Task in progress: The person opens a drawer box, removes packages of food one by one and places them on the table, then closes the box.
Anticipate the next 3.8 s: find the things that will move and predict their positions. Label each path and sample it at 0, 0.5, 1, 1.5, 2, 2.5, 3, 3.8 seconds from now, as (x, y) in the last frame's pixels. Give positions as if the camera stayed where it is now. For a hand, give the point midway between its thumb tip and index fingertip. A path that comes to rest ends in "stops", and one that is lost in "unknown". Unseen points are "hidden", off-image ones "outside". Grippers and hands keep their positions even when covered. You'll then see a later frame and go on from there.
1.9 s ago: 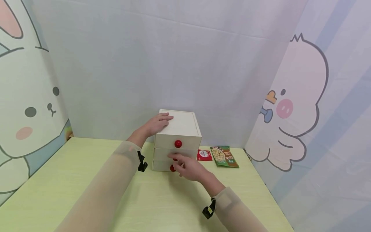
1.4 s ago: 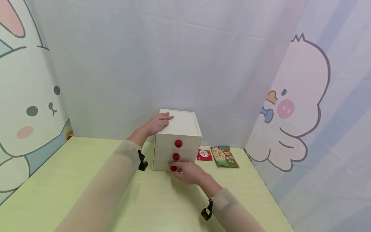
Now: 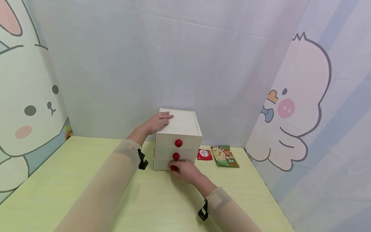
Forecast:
white bottom drawer with red knob: (173, 166) (173, 166) (173, 169) (173, 172) (173, 175) (172, 177) (173, 179) (173, 183)
right hand: (170, 173) (170, 173) (170, 176) (170, 181) (170, 186) (170, 188) (170, 192) (168, 201)

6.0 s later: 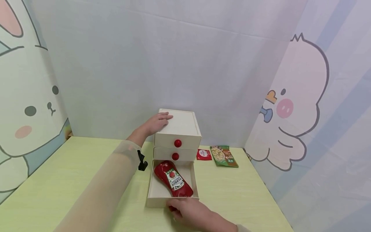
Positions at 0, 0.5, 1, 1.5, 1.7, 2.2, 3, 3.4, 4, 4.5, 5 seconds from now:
right hand: (167, 217) (168, 218) (172, 205) (171, 182) (171, 180) (173, 179) (172, 182) (171, 186) (172, 187) (172, 185) (175, 182)

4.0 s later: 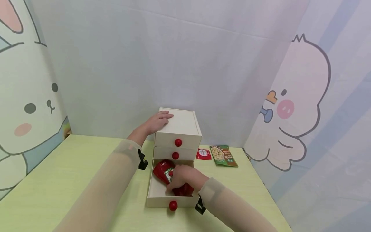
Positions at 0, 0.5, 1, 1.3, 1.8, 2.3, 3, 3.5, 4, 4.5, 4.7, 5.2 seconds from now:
red Heinz ketchup pouch: (172, 178) (172, 176) (174, 175) (177, 175) (186, 176) (199, 179) (218, 174) stops
right hand: (171, 186) (171, 184) (175, 181) (178, 180) (185, 180) (199, 184) (219, 176) (220, 177) (218, 177) (217, 177) (216, 175) (206, 174)

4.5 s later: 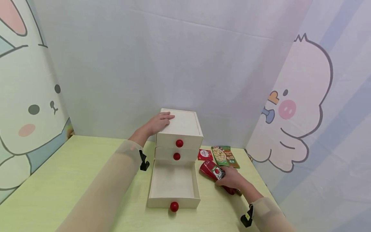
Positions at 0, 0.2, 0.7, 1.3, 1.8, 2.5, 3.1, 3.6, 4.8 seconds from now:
white bottom drawer with red knob: (174, 191) (174, 191) (174, 191) (174, 191) (174, 191) (173, 191) (173, 191) (174, 190) (175, 183)
right hand: (218, 178) (217, 177) (207, 175) (187, 190) (175, 214) (171, 218) (169, 217) (170, 213) (172, 199)

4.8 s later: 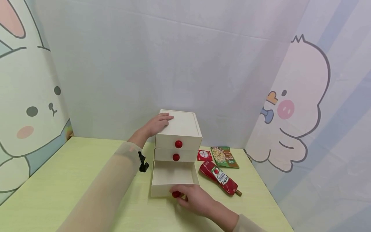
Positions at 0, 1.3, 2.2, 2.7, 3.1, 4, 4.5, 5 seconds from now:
white bottom drawer with red knob: (174, 184) (173, 181) (173, 179) (173, 178) (174, 176) (173, 174) stops
right hand: (172, 199) (171, 195) (171, 192) (171, 190) (171, 187) (171, 184) (170, 182) (170, 180)

